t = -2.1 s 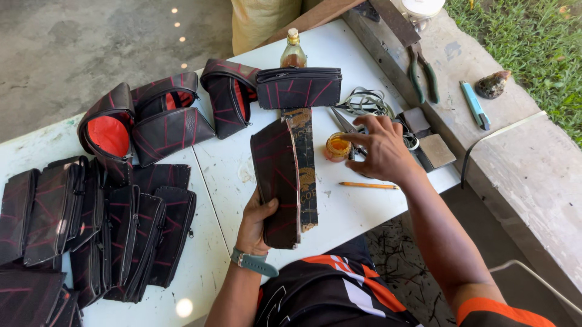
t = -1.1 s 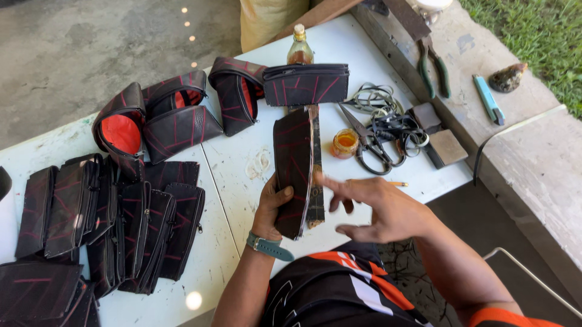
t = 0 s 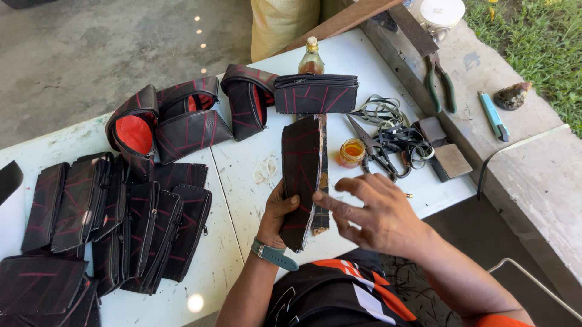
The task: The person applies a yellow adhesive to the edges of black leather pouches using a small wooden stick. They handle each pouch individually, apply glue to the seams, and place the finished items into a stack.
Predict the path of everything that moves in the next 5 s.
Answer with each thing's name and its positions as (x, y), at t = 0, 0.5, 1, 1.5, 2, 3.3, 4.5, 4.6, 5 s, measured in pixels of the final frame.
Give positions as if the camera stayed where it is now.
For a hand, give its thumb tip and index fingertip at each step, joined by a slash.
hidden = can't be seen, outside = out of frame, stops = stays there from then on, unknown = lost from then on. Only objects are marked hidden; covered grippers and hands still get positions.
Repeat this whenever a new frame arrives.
black leather pouch with red stitching: (301, 180) (305, 186) (297, 173) (295, 176) (300, 187) (304, 198) (268, 169) (273, 167) (282, 168)
left hand: (298, 197)/(304, 171) (300, 202)/(308, 174) (296, 191)/(301, 168) (296, 193)/(298, 167) (301, 203)/(304, 173) (297, 212)/(307, 185) (269, 182)/(272, 165) (271, 182)/(276, 164) (283, 177)/(285, 174)
right hand: (338, 208)/(315, 191) (338, 226)/(319, 179) (336, 244)/(306, 221) (334, 250)/(303, 237) (340, 215)/(321, 199) (346, 187)/(327, 156) (347, 171)/(350, 153) (349, 169)/(350, 151) (354, 206)/(343, 167)

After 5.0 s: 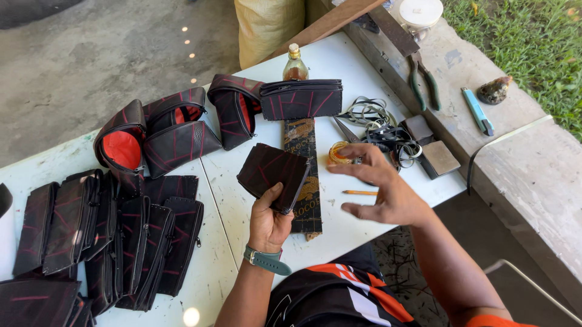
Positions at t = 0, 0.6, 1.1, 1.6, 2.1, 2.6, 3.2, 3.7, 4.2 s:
right hand: (344, 212)/(331, 173) (324, 213)/(306, 184) (351, 167)/(347, 156) (326, 215)/(308, 175) (320, 217)/(296, 196) (317, 208)/(290, 190) (315, 204)/(289, 190) (325, 199)/(311, 166) (314, 214)/(292, 203)

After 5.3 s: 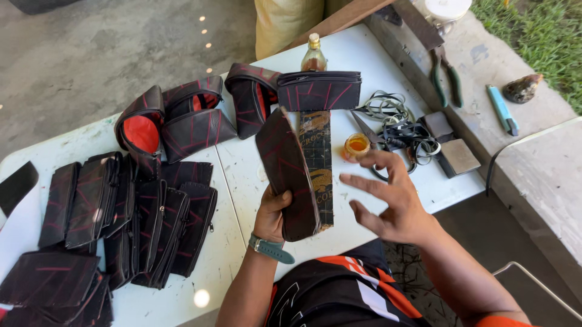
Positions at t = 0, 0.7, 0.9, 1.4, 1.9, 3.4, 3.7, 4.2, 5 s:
black leather pouch with red stitching: (288, 175) (293, 193) (296, 200) (270, 187) (233, 237) (232, 248) (235, 241) (297, 236) (312, 244)
left hand: (290, 194)/(299, 173) (297, 211)/(307, 173) (297, 218)/(311, 179) (254, 206)/(267, 183) (219, 233)/(237, 221) (226, 224)/(233, 237) (225, 219)/(237, 224) (311, 267)/(305, 248) (316, 273)/(320, 263)
right hand: (352, 208)/(343, 182) (342, 225)/(318, 215) (345, 218)/(322, 204) (357, 159)/(349, 138) (357, 168)/(356, 151) (358, 281)/(327, 257) (372, 266)/(349, 240) (372, 202)/(340, 175) (345, 206)/(320, 174)

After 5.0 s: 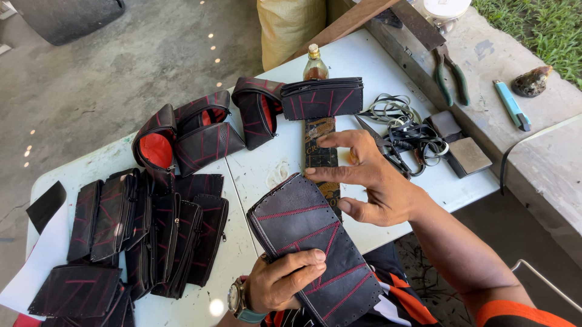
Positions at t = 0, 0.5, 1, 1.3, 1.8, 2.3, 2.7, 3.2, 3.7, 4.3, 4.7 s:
black leather pouch with red stitching: (314, 248) (295, 239) (286, 218) (291, 212) (306, 217) (290, 210) (275, 203) (287, 220) (268, 223) (287, 205) (282, 200)
left hand: (319, 276)/(321, 266) (312, 272)/(302, 248) (313, 250)/(306, 238) (314, 248)/(312, 238) (327, 252)/(325, 242) (325, 254)/(310, 231) (311, 237)/(294, 220) (293, 247)/(281, 237) (254, 247)/(255, 237) (289, 234)/(278, 229) (287, 224)/(275, 219)
right hand: (343, 209)/(316, 178) (356, 233)/(338, 212) (355, 169)/(360, 150) (367, 170)/(366, 149) (357, 215)/(322, 183) (353, 228)/(328, 198) (363, 222)/(350, 199) (372, 160)/(368, 148) (362, 207)/(345, 154) (364, 268)/(327, 227) (354, 261)/(324, 230)

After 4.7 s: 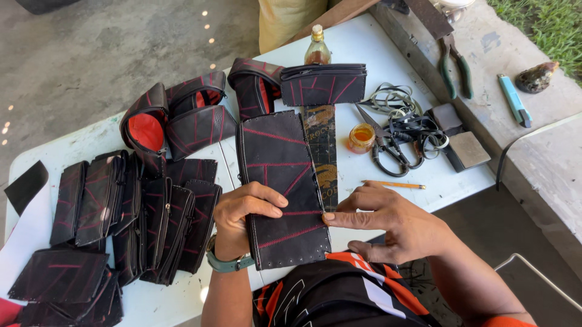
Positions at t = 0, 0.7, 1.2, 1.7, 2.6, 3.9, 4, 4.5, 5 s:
black leather pouch with red stitching: (283, 190) (244, 176) (241, 163) (249, 162) (256, 160) (265, 170) (276, 187) (263, 201) (303, 237)
left hand: (288, 215)/(276, 209) (284, 202)/(272, 195) (284, 184)/(269, 174) (291, 183)/(274, 172) (296, 180)/(274, 166) (288, 191)/(278, 176) (269, 202)/(271, 186) (258, 190)/(254, 171) (312, 218)/(324, 195)
right hand: (356, 253)/(327, 222) (367, 153)/(365, 138) (353, 170)/(346, 145) (348, 216)/(326, 176) (338, 215)/(310, 193) (355, 159)/(345, 134) (359, 154)/(352, 131) (371, 160)/(367, 140) (377, 204)/(349, 185)

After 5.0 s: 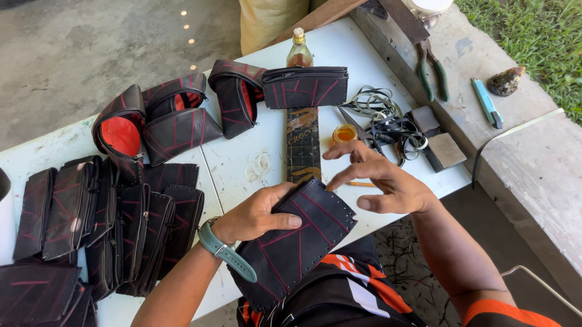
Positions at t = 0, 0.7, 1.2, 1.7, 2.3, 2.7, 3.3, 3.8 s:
black leather pouch with red stitching: (291, 242) (290, 243) (286, 239) (280, 234) (268, 189) (295, 201) (305, 216) (302, 212)
left hand: (299, 222)/(311, 198) (300, 221)/(311, 192) (295, 213)/(302, 191) (284, 206)/(290, 189) (272, 210)/(273, 185) (293, 214)/(290, 188) (300, 220)/(299, 192) (297, 219)/(296, 190)
right hand: (365, 207)/(336, 188) (349, 202)/(331, 185) (355, 204)/(330, 183) (354, 209)/(337, 187) (342, 151)/(340, 129) (351, 159)/(350, 139) (357, 190)/(333, 153) (352, 199)/(329, 173)

